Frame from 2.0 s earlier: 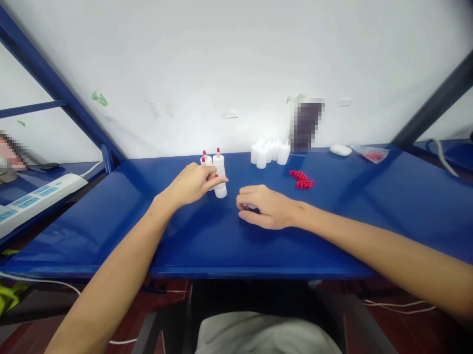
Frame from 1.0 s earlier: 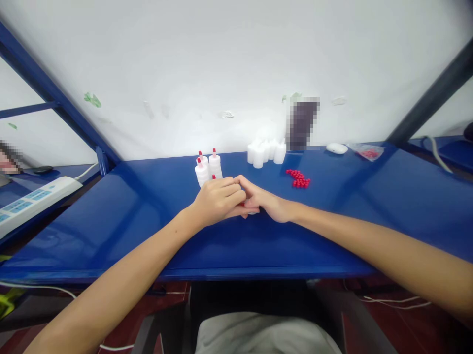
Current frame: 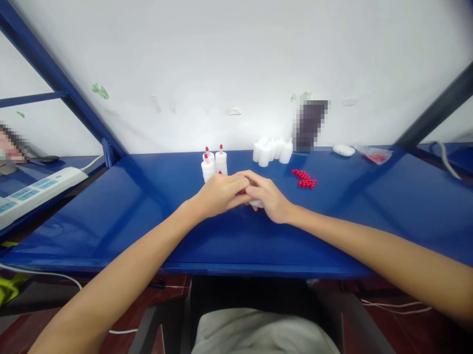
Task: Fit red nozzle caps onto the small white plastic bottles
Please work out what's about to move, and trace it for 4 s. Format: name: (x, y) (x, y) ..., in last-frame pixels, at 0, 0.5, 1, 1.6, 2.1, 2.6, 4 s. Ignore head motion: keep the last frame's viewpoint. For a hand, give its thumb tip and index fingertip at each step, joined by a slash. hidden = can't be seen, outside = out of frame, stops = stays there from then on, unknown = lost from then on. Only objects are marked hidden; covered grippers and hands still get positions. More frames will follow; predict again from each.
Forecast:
white nozzle top with red cap: (257, 204) (264, 191) (263, 193) (263, 193) hidden hidden hidden
left hand: (255, 195)/(239, 197) (218, 156)/(203, 173) (225, 164)/(207, 177) (227, 160)/(211, 174) (269, 215)/(244, 204) (268, 215)/(249, 204) (266, 214)/(248, 201)
right hand: (248, 187)/(239, 185) (255, 172)/(244, 172) (251, 180)/(242, 178) (253, 182)/(244, 179) (256, 201)/(244, 191) (247, 205)/(241, 199) (246, 204)/(243, 203)

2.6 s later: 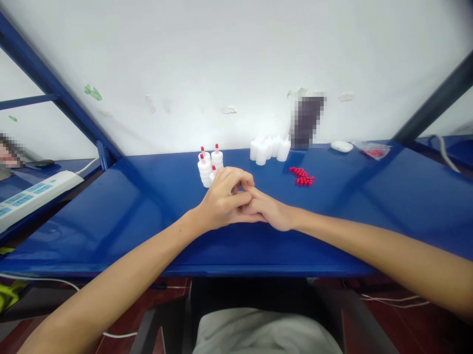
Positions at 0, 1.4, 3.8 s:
right hand: (244, 206)/(237, 200) (242, 204)/(239, 204) (214, 167)/(213, 165)

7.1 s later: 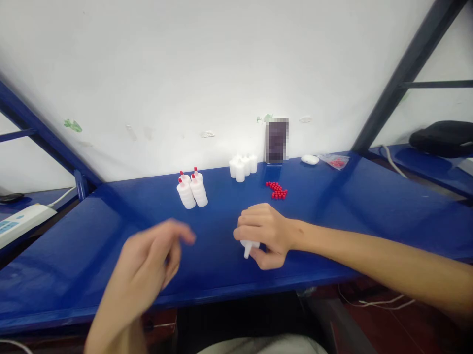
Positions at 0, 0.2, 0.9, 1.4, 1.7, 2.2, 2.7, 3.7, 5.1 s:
stack of white plastic nozzle tops: (250, 244) (257, 279) (246, 247) (245, 246) (243, 243) (243, 241) (243, 238) (244, 235) (244, 207)
right hand: (252, 250)/(240, 249) (258, 287)/(243, 282) (249, 247)/(236, 245) (246, 248)/(235, 244) (244, 247)/(233, 241) (245, 245)/(234, 240) (244, 244)/(233, 238) (242, 241)/(235, 235) (240, 207)/(244, 215)

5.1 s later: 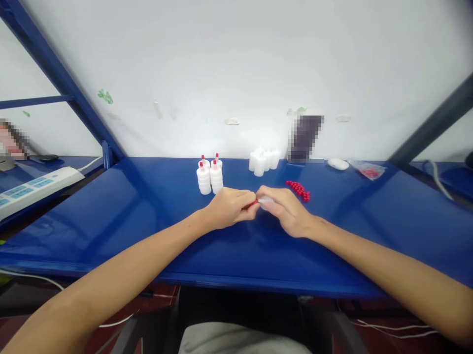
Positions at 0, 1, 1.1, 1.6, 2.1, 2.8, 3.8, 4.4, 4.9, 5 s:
stack of white plastic nozzle tops: (266, 202) (269, 210) (270, 211) (263, 199) (262, 203) (266, 222) hidden (257, 202) (258, 214) (258, 216)
white nozzle top with red cap: (262, 201) (267, 211) (267, 212) (238, 199) (205, 202) stops
white nozzle top with red cap: hidden hidden hidden hidden hidden (263, 223) (220, 182) (204, 194) stops
left hand: (257, 204)/(244, 212) (258, 215)/(249, 221) (259, 217)/(250, 222) (239, 197)/(222, 202) (206, 188)/(188, 192) (264, 223)/(242, 225) (220, 182)/(200, 192) (210, 181)/(188, 190) (256, 216)/(235, 223) (259, 225)/(239, 229)
right hand: (262, 201)/(263, 209) (254, 215)/(264, 222) (255, 214)/(266, 223) (258, 197)/(265, 208) (253, 202)/(253, 207) (255, 232)/(255, 234) (256, 200)/(249, 198) (256, 204)/(250, 206) (254, 212)/(265, 230) (250, 225)/(261, 234)

